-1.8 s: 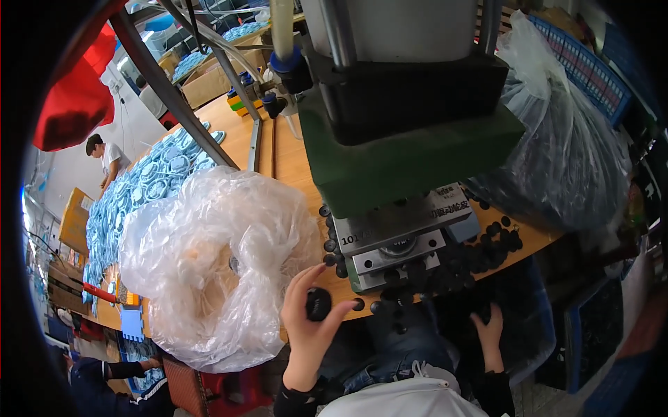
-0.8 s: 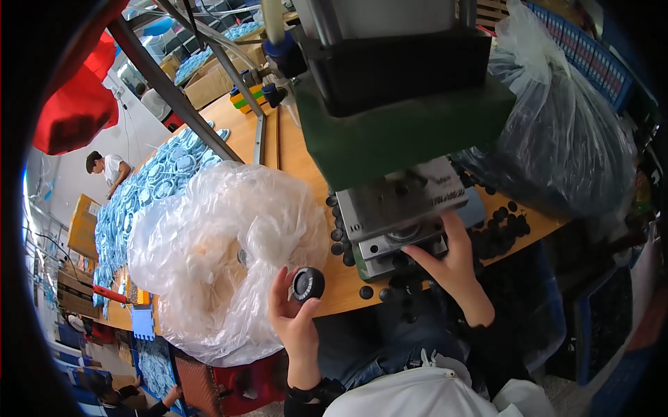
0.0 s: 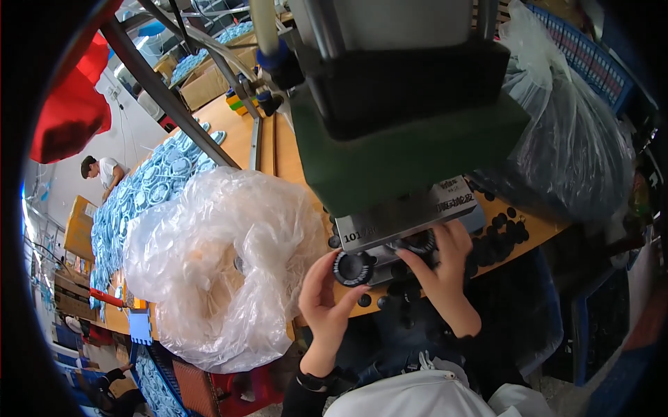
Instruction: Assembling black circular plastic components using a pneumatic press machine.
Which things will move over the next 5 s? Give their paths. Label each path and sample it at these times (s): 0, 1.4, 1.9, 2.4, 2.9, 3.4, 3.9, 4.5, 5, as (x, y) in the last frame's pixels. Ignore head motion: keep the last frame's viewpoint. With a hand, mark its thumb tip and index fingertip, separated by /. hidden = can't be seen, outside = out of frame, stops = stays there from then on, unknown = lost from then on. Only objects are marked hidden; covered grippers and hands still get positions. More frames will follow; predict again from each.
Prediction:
black round plastic wheel: (353, 268) hidden (431, 225) (504, 262) hidden hidden hidden hidden hidden
black round plastic wheel: (239, 264) (234, 259) (244, 278) (390, 246) (417, 231) (417, 231) (417, 231) (421, 233) (425, 234)
black round plastic wheel: hidden hidden hidden hidden hidden (235, 247) (253, 225) (239, 238) (213, 253)
left hand: (366, 288)/(333, 253) (246, 267)/(230, 254) (257, 289)/(226, 269) (409, 248)/(390, 225) (397, 274)/(366, 232) (240, 271)/(236, 265) (254, 233)/(242, 226) (244, 239)/(238, 232) (221, 251)/(209, 246)
right hand: (402, 254)/(424, 222) (474, 236)/(476, 218) (406, 227)/(419, 212) (490, 265)/(507, 244) (496, 251)/(500, 240) (472, 209)/(475, 205) (494, 235)/(496, 219) (404, 240)/(409, 226) (409, 242)/(428, 211)

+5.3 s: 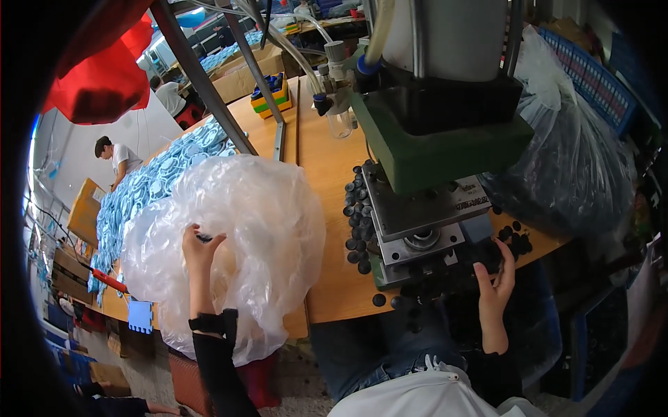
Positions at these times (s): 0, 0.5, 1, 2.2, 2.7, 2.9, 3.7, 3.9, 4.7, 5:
large clear plastic bag: (223, 255) (223, 255) (223, 255) (223, 255) (223, 255) (223, 255) (248, 265) (256, 255) (176, 287) (168, 372)
black round plastic wheel: (487, 257) (509, 309) hidden hidden hidden hidden hidden hidden hidden hidden
black round plastic wheel: (204, 238) (197, 232) (282, 315) (472, 211) (462, 223) (462, 223) hidden hidden hidden hidden
left hand: (218, 239)/(200, 230) (210, 236)/(199, 220) (278, 315)/(271, 290) (312, 326)/(289, 306) (337, 305)/(315, 270) (335, 303)/(324, 277) (219, 264)/(195, 252) (220, 265)/(202, 253) (171, 336)/(150, 324) (255, 381)/(223, 365)
right hand: (475, 264)/(495, 241) (497, 310)/(516, 300) (398, 345)/(399, 311) (452, 235)/(480, 210) (496, 232)/(497, 219) (490, 231)/(490, 219) (438, 310)/(434, 292) (320, 301)/(323, 261) (237, 297)/(213, 256) outside/(203, 394)

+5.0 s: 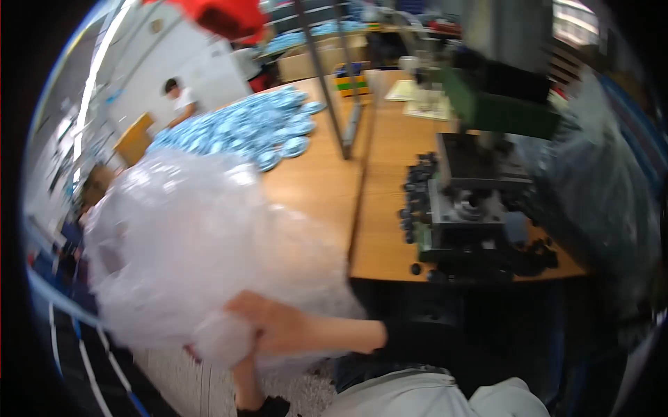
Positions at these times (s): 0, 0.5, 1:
large clear plastic bag: (204, 261) (281, 283) (220, 288)
left hand: (283, 307)/(257, 282) (199, 311)/(175, 305) (244, 353)/(215, 347)
right hand: (260, 337)/(228, 297) (412, 229)/(416, 200) (293, 374)/(267, 333)

